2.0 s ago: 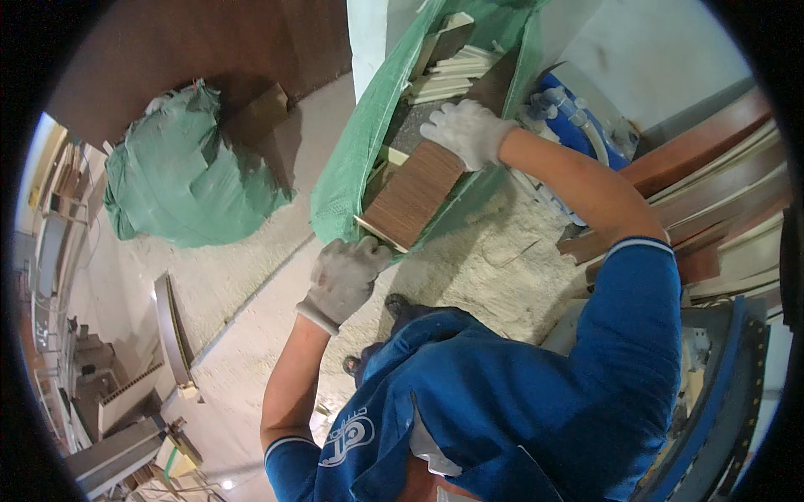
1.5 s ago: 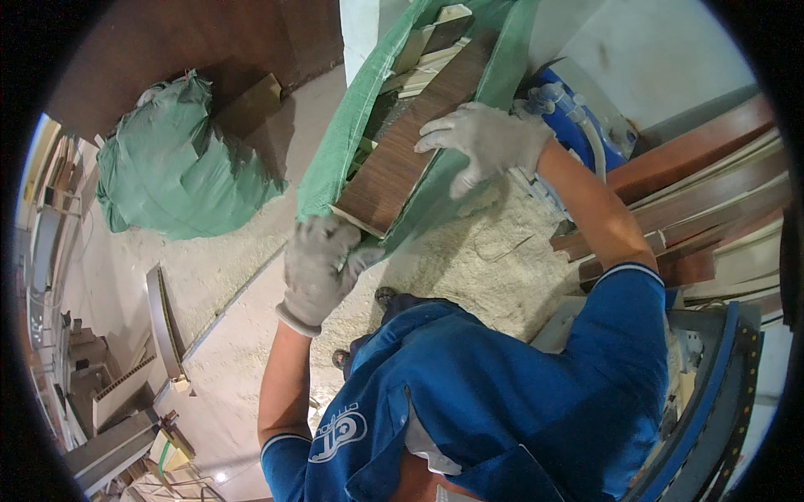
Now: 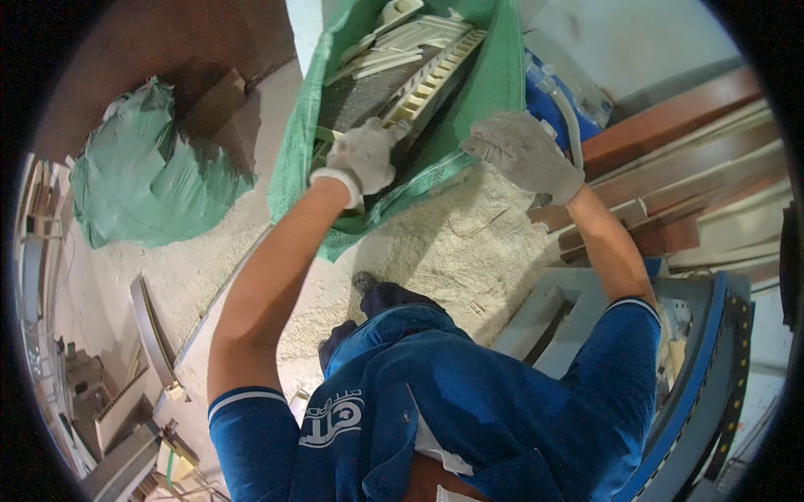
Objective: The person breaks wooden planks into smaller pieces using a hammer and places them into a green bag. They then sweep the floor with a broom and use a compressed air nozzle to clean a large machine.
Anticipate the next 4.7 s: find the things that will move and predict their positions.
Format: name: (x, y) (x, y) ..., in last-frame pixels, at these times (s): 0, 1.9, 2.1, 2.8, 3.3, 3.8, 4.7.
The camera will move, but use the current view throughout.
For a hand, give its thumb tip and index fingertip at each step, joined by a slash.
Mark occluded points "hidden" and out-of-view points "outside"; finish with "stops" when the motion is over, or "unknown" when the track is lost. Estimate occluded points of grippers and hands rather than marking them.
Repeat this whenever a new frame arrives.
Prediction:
open green woven bag: (396, 138) (363, 139) (356, 128) (352, 123) (428, 102) stops
narrow brown hollow plank: (415, 107) (362, 130) (362, 130) (362, 130) hidden hidden hidden
left hand: (386, 155)/(409, 125) (297, 159)/(305, 175) (303, 151)/(311, 165) (354, 229)/(330, 243) (253, 266)/(229, 256) (220, 424)/(224, 425) (179, 442)/(184, 442)
right hand: (461, 150)/(462, 131) (324, 157)/(326, 139) (325, 161)/(332, 144) (366, 198)/(362, 183) (378, 174)/(366, 152) (185, 282)/(184, 269) (133, 395)/(135, 390)

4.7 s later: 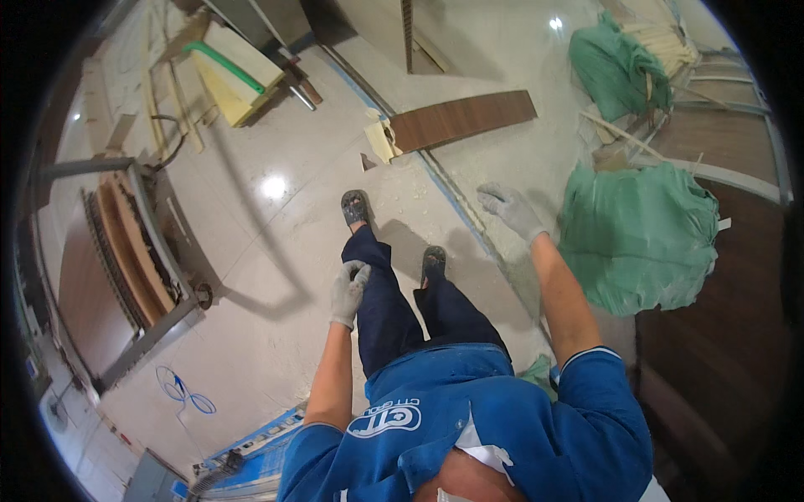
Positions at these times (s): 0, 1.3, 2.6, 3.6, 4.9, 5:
wide brown hollow plank: (455, 122) (451, 144) (510, 439) (486, 500) (603, 426) (583, 403)
left hand: (368, 267)/(363, 267) (347, 188)/(346, 186) (548, 391)/(538, 395) (498, 489)/(495, 488) (622, 431)/(631, 428) (589, 402)/(597, 396)
right hand: (484, 203)/(481, 197) (461, 143)/(461, 150) (436, 489)/(441, 480) (396, 501)/(386, 499) (608, 468)/(611, 457) (582, 432)/(582, 425)

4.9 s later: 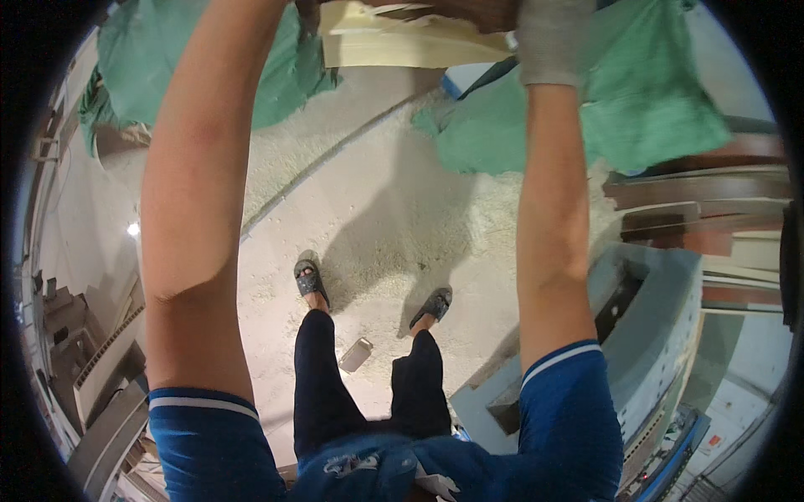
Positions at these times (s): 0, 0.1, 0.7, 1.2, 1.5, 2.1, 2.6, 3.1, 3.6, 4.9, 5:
open green woven bag: (603, 107) (603, 107) (603, 107) (603, 107) (603, 107) (603, 107) (603, 107) (603, 107) (603, 107) (587, 70) (584, 48)
wide brown hollow plank: (415, 19) (401, 79) (398, 230) (393, 184) (362, 137) (365, 225) (718, 162) (721, 133) (701, 89) hidden hidden
left hand: outside (365, 76)/(357, 58) (384, 266)/(376, 276) (354, 276)/(355, 277) (327, 236)/(325, 234) (341, 278)/(355, 279) (605, 192)/(591, 171) (688, 106)/(687, 130) (665, 62)/(678, 95) (617, 137)/(621, 119) (626, 138)/(631, 130)
right hand: outside (459, 74)/(465, 67) (417, 277)/(422, 283) (419, 300)/(432, 296) (391, 257)/(400, 257) (400, 295)/(425, 289) (692, 383)/(722, 312) (765, 152)/(759, 135) unknown

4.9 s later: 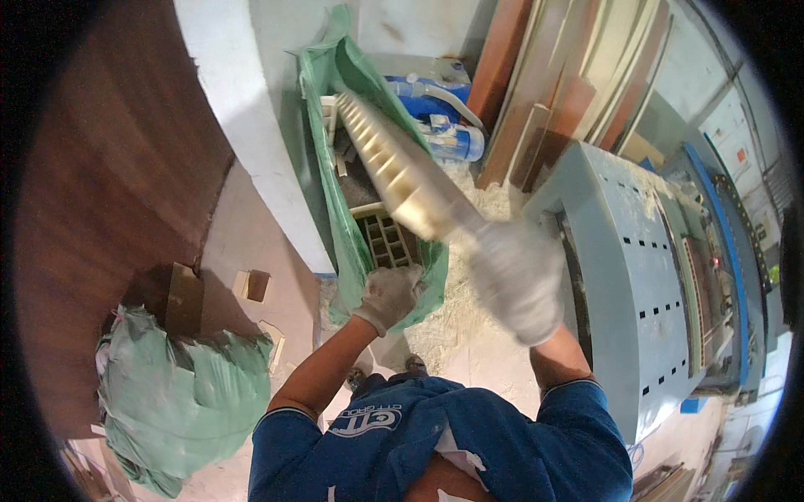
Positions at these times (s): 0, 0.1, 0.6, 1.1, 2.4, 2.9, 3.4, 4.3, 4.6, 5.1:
open green woven bag: (371, 201) (352, 193) (356, 199) (374, 200) (381, 219) (379, 200) (379, 206) (382, 212) (383, 207) (375, 202)
wide brown hollow plank: (408, 176) (412, 197) (399, 196) (398, 138) (389, 192) (413, 189) (413, 189) (388, 175) (386, 172) (379, 179)
left hand: (419, 293)/(411, 269) (422, 293)/(420, 277) (417, 293)/(417, 275) (423, 302)/(417, 285) (428, 307)/(421, 276) (429, 291)/(426, 269) (421, 276)/(400, 280) (412, 295)/(402, 289) (446, 315)/(433, 282) (443, 275)/(443, 256)
right hand: (472, 242)/(465, 209) (421, 285)/(405, 257) (418, 257)/(399, 241) (433, 160)/(434, 127) (413, 233)/(397, 197) (470, 297)/(467, 264) (460, 306)/(451, 275) (419, 237)/(392, 223) (417, 240)/(390, 233) (454, 301)/(448, 270)

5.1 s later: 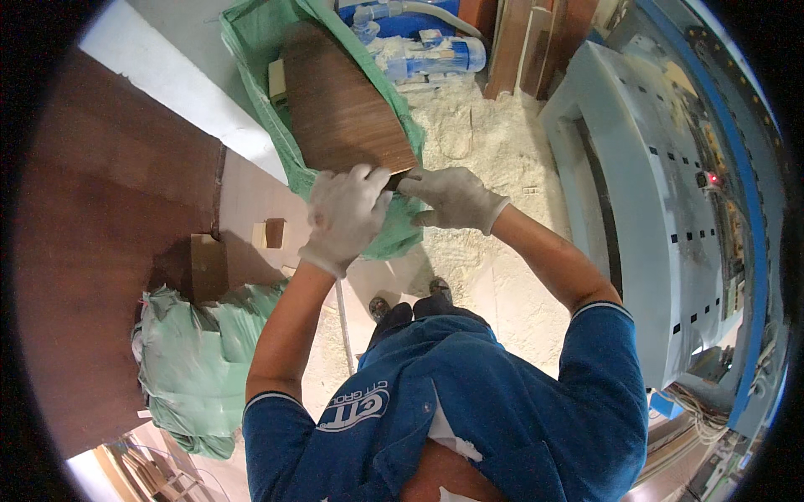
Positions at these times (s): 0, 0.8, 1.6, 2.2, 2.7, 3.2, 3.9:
open green woven bag: (339, 132) (356, 148) stops
left hand: (389, 198)/(387, 176) (343, 226)/(331, 218) (269, 328)/(270, 329) (258, 299)/(260, 302) (260, 281)/(266, 284) (283, 255)/(286, 259) (276, 277)/(274, 276)
right hand: (416, 223)/(403, 189) (389, 203)/(379, 186) (310, 275)/(313, 267) (275, 237)/(278, 234) (286, 231)/(292, 232) (286, 228)/(288, 218) (272, 240)/(282, 239)

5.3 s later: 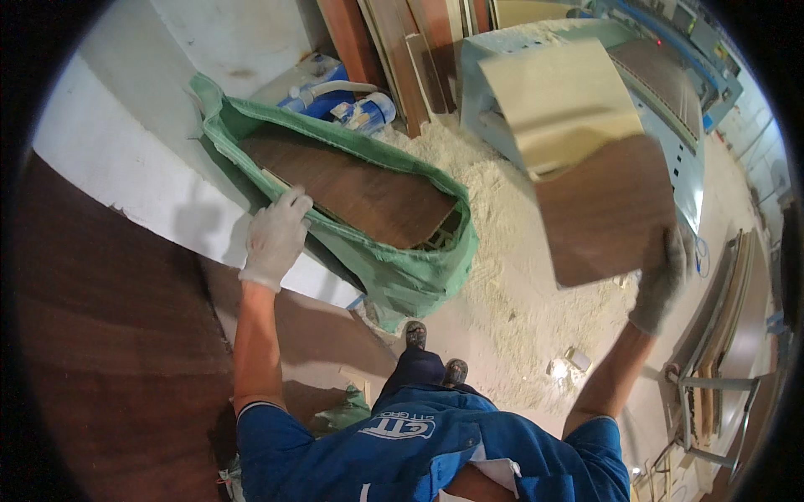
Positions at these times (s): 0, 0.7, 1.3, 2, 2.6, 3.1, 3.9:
open green woven bag: (358, 220) (332, 207) (338, 196) (321, 186) stops
wide brown hollow plank: (358, 191) (349, 195) (374, 199) hidden hidden hidden hidden
squarish broken plank piece: (584, 169) (267, 152) stops
small brown and cream plank offcut: (578, 359) (578, 359) (578, 359) (578, 359) (578, 359) (579, 362) (630, 284)
left hand: (301, 223)/(308, 208) (297, 236)/(299, 228) (344, 226)/(340, 213) (547, 316)/(546, 308) (589, 363)/(592, 354) (568, 363)/(577, 356) (613, 310)/(621, 286)
right hand: (676, 232)/(670, 223) (308, 181)/(301, 152) (320, 178)/(312, 163) outside (543, 475)/(536, 474) (497, 472)/(485, 473) (600, 449)/(597, 449)

